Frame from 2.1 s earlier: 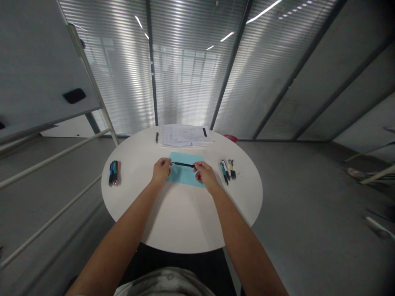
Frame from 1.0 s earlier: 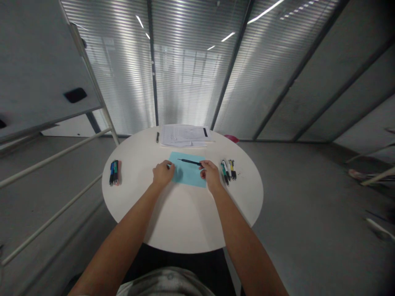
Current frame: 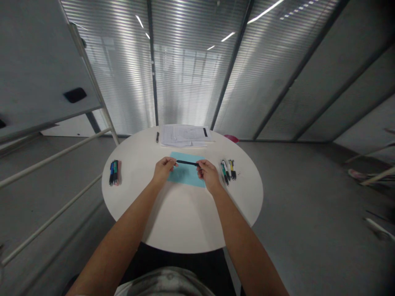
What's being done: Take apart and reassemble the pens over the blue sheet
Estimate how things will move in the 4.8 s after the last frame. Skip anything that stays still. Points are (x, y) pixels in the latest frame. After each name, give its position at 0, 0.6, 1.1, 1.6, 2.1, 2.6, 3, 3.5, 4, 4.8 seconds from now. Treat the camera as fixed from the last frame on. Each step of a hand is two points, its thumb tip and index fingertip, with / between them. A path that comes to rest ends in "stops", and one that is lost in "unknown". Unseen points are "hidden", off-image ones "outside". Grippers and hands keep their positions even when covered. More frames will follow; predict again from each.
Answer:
black pen barrel: (188, 163) (191, 162) (193, 162) (195, 162) (197, 162) stops
thin ink refill: (176, 161) (176, 159) (175, 158) (172, 157) (172, 158) (169, 160) (168, 163) (171, 166) (171, 167) (172, 169)
left hand: (176, 160)/(176, 162) (170, 156)/(169, 158) (167, 155)/(166, 157) (164, 154)/(163, 157) (165, 155)/(163, 157) (162, 156)/(161, 157) (160, 157)/(159, 159) (163, 159)/(161, 161) (160, 159)/(159, 160) (166, 164)/(165, 160)
right hand: (199, 163)/(198, 163) (202, 162)/(201, 163) (204, 163)/(202, 163) stops

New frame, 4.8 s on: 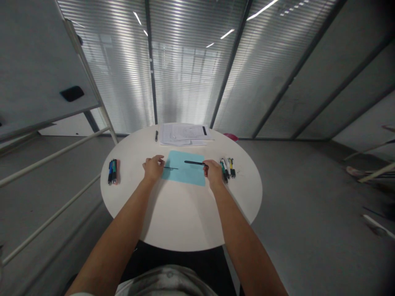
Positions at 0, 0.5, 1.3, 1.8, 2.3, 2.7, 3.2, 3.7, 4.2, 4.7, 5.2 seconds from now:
left hand: (165, 163)/(164, 158) (165, 163)/(162, 164) (162, 164)/(163, 162) (161, 164)/(162, 162) (161, 164)/(162, 162) (161, 164)/(162, 162) (153, 165)/(153, 164) stops
right hand: (206, 162)/(204, 163) (205, 162)/(203, 163) (203, 161)/(202, 163) (206, 157)/(205, 161) (206, 157)/(206, 160) (204, 163)/(203, 162) (203, 171)/(202, 167) (205, 169)/(203, 165) (207, 168)/(205, 165) (205, 168)/(202, 164) (206, 164)/(203, 159)

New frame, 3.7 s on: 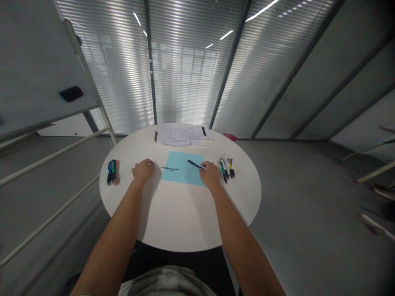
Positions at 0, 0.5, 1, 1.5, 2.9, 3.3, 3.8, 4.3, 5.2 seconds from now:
black pen barrel: (197, 165) (197, 166) (197, 166) (200, 159) (199, 167) (197, 167) (193, 169) (194, 167) (189, 169)
left hand: (153, 165)/(153, 165) (154, 165)/(153, 165) (154, 164)/(153, 165) (154, 164)/(153, 165) (153, 158)/(155, 157) (166, 160)/(169, 156) (182, 167)/(185, 162) (182, 167)/(183, 167) (181, 166)/(182, 165)
right hand: (203, 169)/(202, 166) (205, 168)/(203, 165) (203, 168)/(201, 164) (204, 165)/(201, 159) (197, 166)/(195, 165) (196, 164)/(193, 162) (189, 166)/(185, 165) (189, 166)/(187, 162) (186, 169)/(186, 169)

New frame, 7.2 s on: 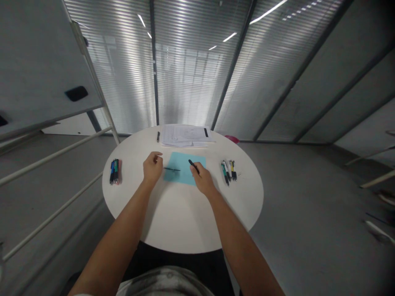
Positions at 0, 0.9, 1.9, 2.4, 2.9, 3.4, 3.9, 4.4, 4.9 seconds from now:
thin ink refill: (172, 169) (172, 169) (172, 170) (173, 170) (171, 164) (175, 162) (176, 162) (178, 165) (172, 159)
left hand: (159, 159)/(162, 155) (163, 167)/(161, 164) (163, 169)/(162, 169) (166, 170)/(165, 170) (164, 165)/(164, 167) (169, 161)/(170, 161) (171, 161)/(171, 160) (178, 165)/(179, 165) (179, 163)/(180, 165)

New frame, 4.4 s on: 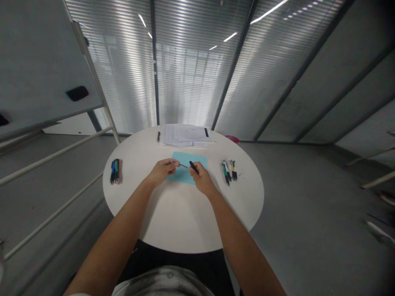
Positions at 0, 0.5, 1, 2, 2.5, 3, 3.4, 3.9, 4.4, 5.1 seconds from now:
thin ink refill: (180, 164) (174, 159) (173, 158) (183, 167) stops
small pen tip cone: (175, 171) (175, 171) (175, 171) (175, 171) (175, 171) (175, 171) (172, 170) (171, 169) (171, 167) (176, 161)
left hand: (179, 165)/(180, 165) (181, 163)/(181, 164) (178, 159)/(177, 161) (185, 169)/(187, 166) (166, 164)/(169, 161) (169, 171)/(172, 170) (168, 170)/(171, 170) (168, 170)/(170, 170) (169, 168)/(171, 169) (177, 162)/(177, 160)
right hand: (191, 169)/(190, 170) (188, 170)/(187, 171) (188, 170)/(184, 165) (187, 170)/(186, 175) stops

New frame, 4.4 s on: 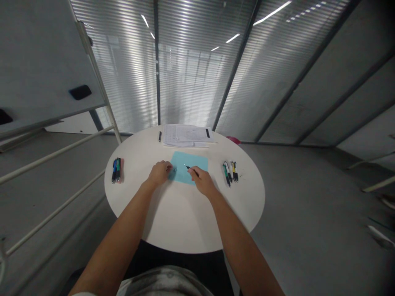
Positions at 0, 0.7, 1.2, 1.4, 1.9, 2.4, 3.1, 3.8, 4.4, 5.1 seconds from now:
small pen tip cone: (172, 168) (178, 161) (183, 164) stops
left hand: (171, 168)/(172, 169) (179, 163)/(178, 161) (183, 164)/(183, 164) (181, 162)/(181, 162) (181, 162)/(181, 161) (181, 161)/(180, 162) (180, 161)/(179, 163) (182, 162)/(181, 164) (186, 168)/(186, 167) (186, 167)/(184, 164)

